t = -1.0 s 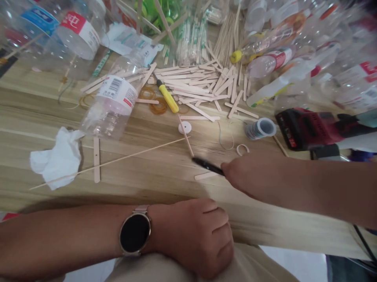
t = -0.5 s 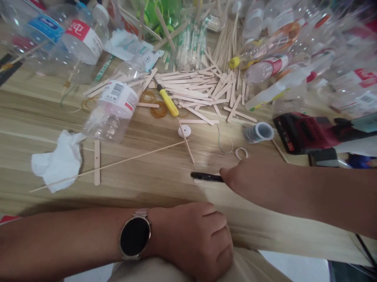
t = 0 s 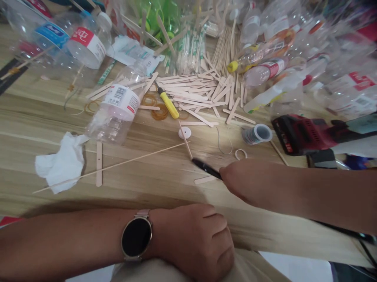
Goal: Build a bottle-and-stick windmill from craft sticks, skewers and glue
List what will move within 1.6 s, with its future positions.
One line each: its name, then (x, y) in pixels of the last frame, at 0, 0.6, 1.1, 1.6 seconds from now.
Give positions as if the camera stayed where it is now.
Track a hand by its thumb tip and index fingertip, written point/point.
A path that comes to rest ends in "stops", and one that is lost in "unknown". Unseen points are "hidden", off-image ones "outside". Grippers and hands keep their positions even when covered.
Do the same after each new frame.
black scissors: hidden (225, 177) (256, 181) (235, 185)
wooden craft stick: (206, 179) (206, 179) (206, 179) (235, 160)
left hand: (230, 251)/(224, 243) (231, 248)/(222, 242) (238, 197)/(224, 182) (227, 182)/(223, 187)

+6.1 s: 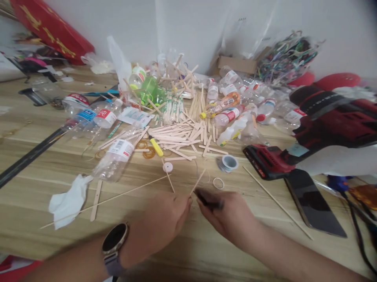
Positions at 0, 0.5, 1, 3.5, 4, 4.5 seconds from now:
black scissors: (210, 201) (214, 207) (218, 212) (210, 226) (207, 217) (200, 223)
wooden craft stick: hidden (196, 189) (169, 163) (199, 188) (199, 192) (197, 192)
right hand: (199, 198)/(201, 214) (199, 199)/(201, 225) (202, 203)/(201, 232) (215, 205)/(195, 191) (210, 205)/(198, 202) (208, 205)/(200, 207)

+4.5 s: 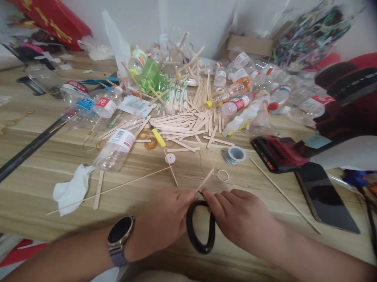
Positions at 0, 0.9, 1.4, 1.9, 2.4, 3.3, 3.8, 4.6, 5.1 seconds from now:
black scissors: (203, 216) (219, 209) (216, 203) (206, 211) (219, 206) (215, 218) (211, 216) (224, 213) (199, 216)
wooden craft stick: (201, 185) (199, 186) (199, 183) (201, 182) (203, 181) (203, 180) (203, 183) (205, 196) (203, 180)
right hand: (213, 199)/(203, 199) (199, 194)/(202, 230) (203, 194)/(201, 209) (208, 196)/(203, 205) (203, 192)/(211, 240) (218, 198)/(203, 189) (215, 199)/(203, 191) (210, 203)/(205, 226) (218, 200)/(203, 187)

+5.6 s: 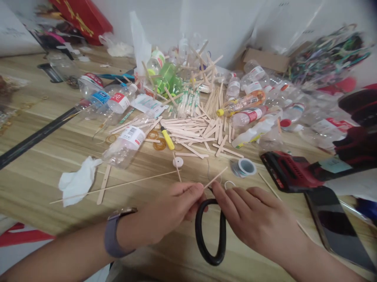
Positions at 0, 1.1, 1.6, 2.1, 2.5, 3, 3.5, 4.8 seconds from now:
black scissors: (211, 219) (242, 233) (229, 239) (243, 224) (242, 220) (231, 226) stops
wooden craft stick: hidden (230, 216) (220, 196) (227, 201) (214, 185) (224, 203) (211, 202) (225, 199)
long skewer with craft-stick blade: (118, 186) (118, 186) (118, 186) (118, 186) (118, 186) (118, 186) (118, 186) (131, 220)
right hand: (226, 199)/(211, 184) (220, 220)/(223, 253) (230, 218)/(218, 212) (218, 215)/(218, 252) (218, 210)/(227, 234) (225, 203)/(230, 211) (235, 213)/(214, 200) (227, 202)/(226, 222)

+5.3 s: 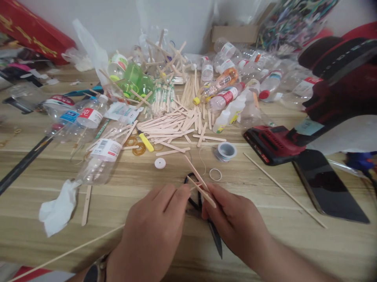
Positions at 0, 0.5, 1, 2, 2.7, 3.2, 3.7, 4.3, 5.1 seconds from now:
wooden craft stick: (203, 192) (202, 192) (208, 205) (218, 203) (216, 193) stops
long skewer with craft-stick blade: (103, 236) (104, 235) (108, 235) (118, 237) (99, 210) (105, 196) (104, 196) (109, 204) (111, 203)
white glue bottle with yellow-green label: (223, 120) (223, 120) (223, 120) (223, 120) (223, 120) (223, 120) (223, 120) (223, 118) (239, 159)
left hand: (185, 196)/(189, 193) (185, 197)/(189, 193) (187, 203)/(193, 196) (184, 207)/(196, 192) (166, 186)/(173, 181) (167, 176)/(168, 180) (162, 177)/(167, 182) (164, 180)/(168, 189) (162, 175)/(164, 180)
right hand: (204, 195)/(201, 211) (206, 195)/(199, 208) (206, 203)/(196, 201) (225, 189)/(214, 189) unknown

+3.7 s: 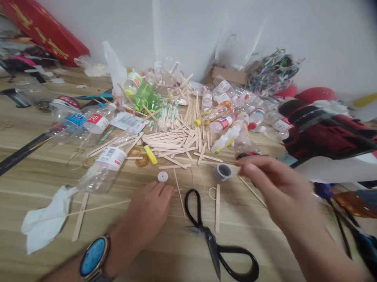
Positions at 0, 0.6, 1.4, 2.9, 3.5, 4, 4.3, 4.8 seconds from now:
long skewer with craft-stick blade: (106, 207) (107, 216) (110, 215) (124, 218) (126, 214) stops
white glue bottle with yellow-green label: (221, 143) (221, 142) (239, 180) (239, 186) (220, 188) (221, 186) (218, 190) (217, 191)
left hand: (167, 191)/(169, 196) (166, 194)/(169, 204) (164, 189)/(165, 194) (182, 200)/(180, 206) (182, 204)/(180, 213) (184, 203)/(181, 212) (183, 205)/(181, 212) (182, 206)/(181, 212)
right hand: (238, 162)/(235, 163) (215, 144)/(223, 148) (250, 180)/(227, 173) (240, 189)/(233, 180) (219, 194)/(216, 183) (218, 191)/(215, 182) (214, 195)/(214, 184) (212, 199)/(212, 187)

